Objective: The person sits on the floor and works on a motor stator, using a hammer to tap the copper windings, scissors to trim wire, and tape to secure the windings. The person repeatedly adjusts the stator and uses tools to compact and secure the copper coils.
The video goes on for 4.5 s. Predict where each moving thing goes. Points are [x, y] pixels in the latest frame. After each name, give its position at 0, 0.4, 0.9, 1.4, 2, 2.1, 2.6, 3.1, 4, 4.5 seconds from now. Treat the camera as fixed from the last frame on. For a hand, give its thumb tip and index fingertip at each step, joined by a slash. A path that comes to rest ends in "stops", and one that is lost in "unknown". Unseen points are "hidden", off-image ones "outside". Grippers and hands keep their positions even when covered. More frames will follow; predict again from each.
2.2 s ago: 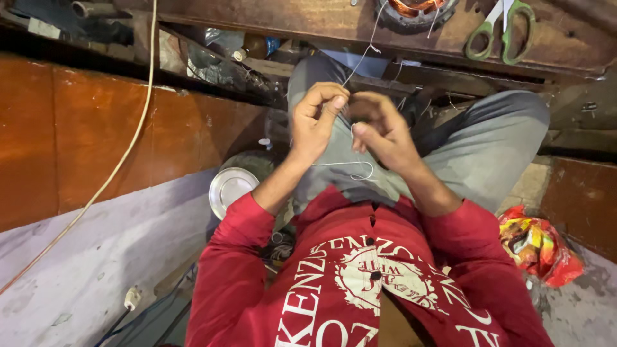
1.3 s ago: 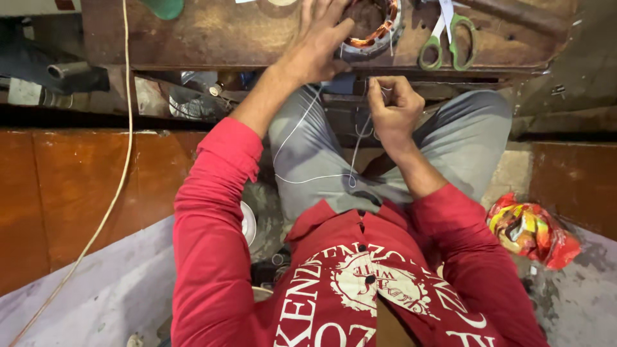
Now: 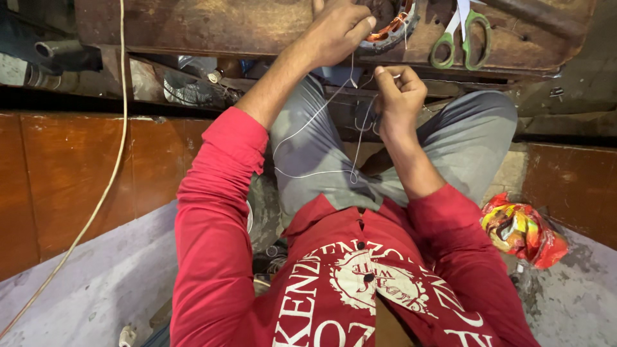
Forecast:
motor stator with copper windings: [384, 19] [378, 12] [364, 11] stops
green-handled scissors: [462, 23] [462, 23] [462, 23] [462, 23] [462, 23] [462, 23] [462, 23] [447, 4] [379, 122] [333, 89]
white binding thread: [313, 174] [317, 173] [372, 141] [423, 99] [383, 105] [392, 77] [443, 101] [417, 93] [414, 87] [413, 98]
left hand: [370, 22]/[358, 35] [377, 10]/[369, 13] [368, 115]/[372, 100] [354, 137]/[356, 132] [373, 196]/[378, 168] [368, 190]/[374, 161] [352, 60]/[341, 48] [359, 75]/[349, 60] [320, 76]/[321, 73] [320, 73]/[318, 75]
right hand: [380, 67]/[381, 75] [377, 62]/[378, 61] [365, 112]/[361, 105] [509, 239]/[511, 236] [389, 109]/[382, 102] [408, 118]/[399, 113] [512, 216]/[518, 214] [447, 38]/[461, 3] [387, 157]/[372, 122] [338, 112]/[325, 96]

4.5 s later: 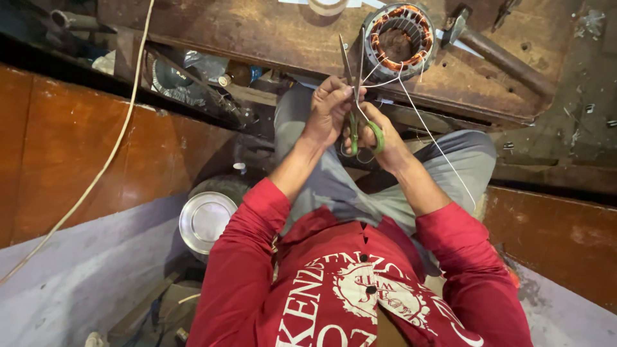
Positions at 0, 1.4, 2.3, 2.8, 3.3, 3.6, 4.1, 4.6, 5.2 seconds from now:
motor stator with copper windings: [398, 41] [398, 41] [412, 61] [403, 61] [401, 60] [407, 59] [397, 56] [398, 64] [398, 64]
green-handled scissors: [357, 106] [448, 79] stops
white binding thread: [424, 125] [472, 182] [464, 167] [454, 180] [453, 172] [462, 173] [448, 132] [396, 229] [366, 170]
left hand: [347, 90]/[345, 91] [308, 134]/[302, 135] [390, 90]/[406, 67] [386, 93]/[388, 82] [386, 91]/[389, 77] [391, 90]/[391, 79] [377, 89]/[373, 77] [360, 227]/[367, 217] [284, 148]/[289, 142]
right hand: [368, 125]/[349, 111] [409, 129]/[445, 105] [423, 97]/[422, 107] [397, 100]/[394, 126] [397, 98]/[404, 130] [400, 99]/[406, 131] [501, 169]/[495, 167] [514, 266]/[503, 260] [481, 203]/[474, 196]

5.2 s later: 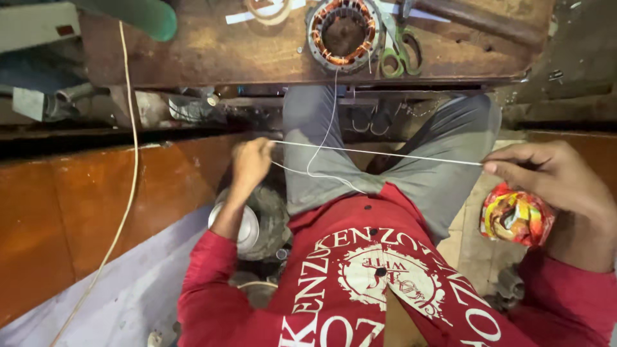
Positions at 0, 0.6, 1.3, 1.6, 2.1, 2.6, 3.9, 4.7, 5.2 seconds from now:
motor stator with copper windings: [344, 35] [344, 35] [344, 35] [344, 35] [344, 35] hidden [367, 50] [381, 56] [365, 52]
white binding thread: [366, 152] [426, 155] [455, 172] [365, 194] [359, 192] [352, 192] [350, 188] [354, 190] [366, 192]
left hand: [279, 146]/[284, 140] [347, 172]/[349, 181] [393, 162]/[398, 134] [381, 115]/[388, 112] [368, 106]/[372, 104] unknown
right hand: [488, 169]/[480, 162] [536, 128]/[539, 125] [498, 120]/[512, 112] [397, 128]/[402, 123] [385, 126]/[387, 122] [392, 113]/[398, 110] [396, 111]/[401, 110] [383, 88]/[391, 88] [411, 148]/[409, 140]

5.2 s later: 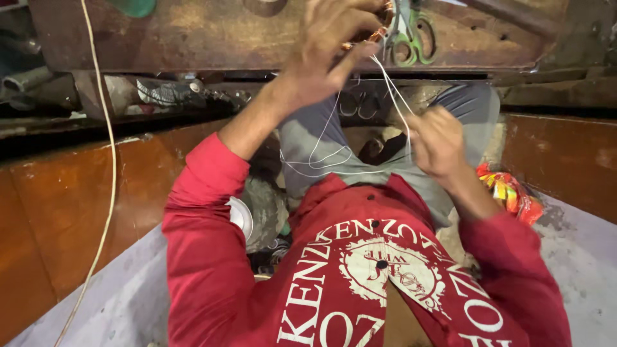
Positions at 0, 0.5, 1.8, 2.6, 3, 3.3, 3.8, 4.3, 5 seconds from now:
motor stator with copper windings: [366, 21] [354, 9] outside [359, 8] outside [362, 4] [364, 5] [356, 0] [366, 14]
white binding thread: [357, 173] [393, 121] [364, 60] [418, 135] [448, 96] [385, 61] [370, 49] [365, 49] [437, 145]
left hand: [376, 54]/[376, 31] [343, 48]/[350, 28] [348, 49]/[357, 22] [353, 51]/[359, 33] [352, 49]/[359, 40] [352, 51]/[364, 44] [357, 49]/[365, 42] [356, 68]/[364, 31] [353, 63]/[351, 52]
right hand: [407, 128]/[406, 120] [490, 225]/[495, 224] [368, 50]/[365, 56] [377, 60]/[377, 63] [377, 81]/[374, 72] [433, 40]/[405, 76] [374, 48]/[376, 67] [372, 49]/[376, 66] [360, 78]/[351, 78]

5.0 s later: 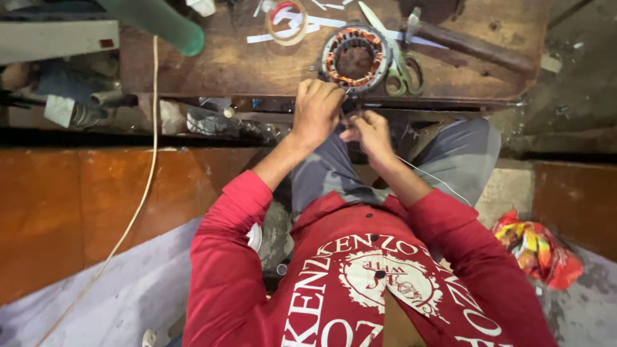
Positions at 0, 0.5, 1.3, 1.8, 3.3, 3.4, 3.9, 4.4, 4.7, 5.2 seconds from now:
motor stator with copper windings: [354, 60] [354, 60] [348, 60] [348, 58] [346, 60] [346, 61] [349, 60] [340, 59] stops
white binding thread: [419, 171] [349, 109] [353, 89] [347, 90] [343, 99] [344, 99] [355, 90] [349, 103] [345, 99] [342, 97]
left hand: [343, 99]/[340, 91] [340, 113]/[341, 111] [343, 99]/[345, 90] [346, 102]/[333, 92] [332, 98]/[326, 95] [336, 95]/[332, 92] [334, 102]/[342, 93] [330, 106]/[332, 90] [340, 96]/[342, 89] [342, 99]/[335, 99]
right hand: [354, 115]/[347, 115] [356, 108]/[355, 112] [360, 90]/[366, 84] [360, 88]/[366, 84] [364, 93]/[368, 88] [364, 92]/[368, 87] [363, 90]/[369, 88] [353, 112]/[357, 108] [342, 108]/[346, 105] [349, 102]/[353, 97]

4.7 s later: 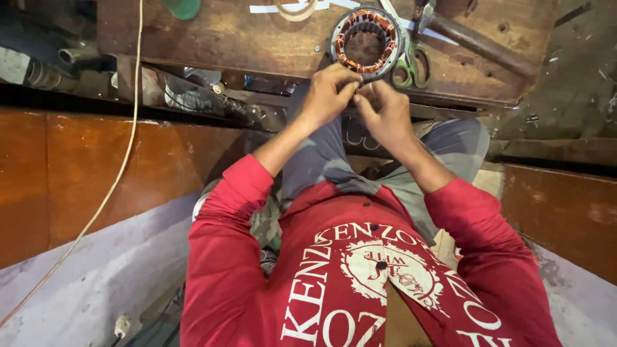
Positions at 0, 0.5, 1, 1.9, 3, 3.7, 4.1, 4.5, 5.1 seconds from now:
green-handled scissors: [408, 48] [408, 48] [408, 48] [404, 44] [341, 92] [359, 113] [408, 61] [399, 53] [399, 53]
white binding thread: [364, 87] [362, 84] [385, 153] [381, 124] [440, 137] [452, 133] stops
left hand: [356, 83]/[358, 76] [359, 87]/[352, 85] [350, 81]/[350, 83] [336, 69]/[332, 69] [333, 78]/[330, 69] [316, 103]/[312, 103] [294, 134]/[291, 132] [352, 319]/[369, 310] [376, 85]/[326, 16]
right hand: [358, 96]/[362, 94] [368, 91]/[373, 86] [339, 160]/[333, 149] [414, 75]/[419, 28] [348, 117]/[338, 108] [340, 127]/[344, 96] [406, 91]/[418, 67] [418, 81]/[424, 60] [468, 62]/[478, 31]

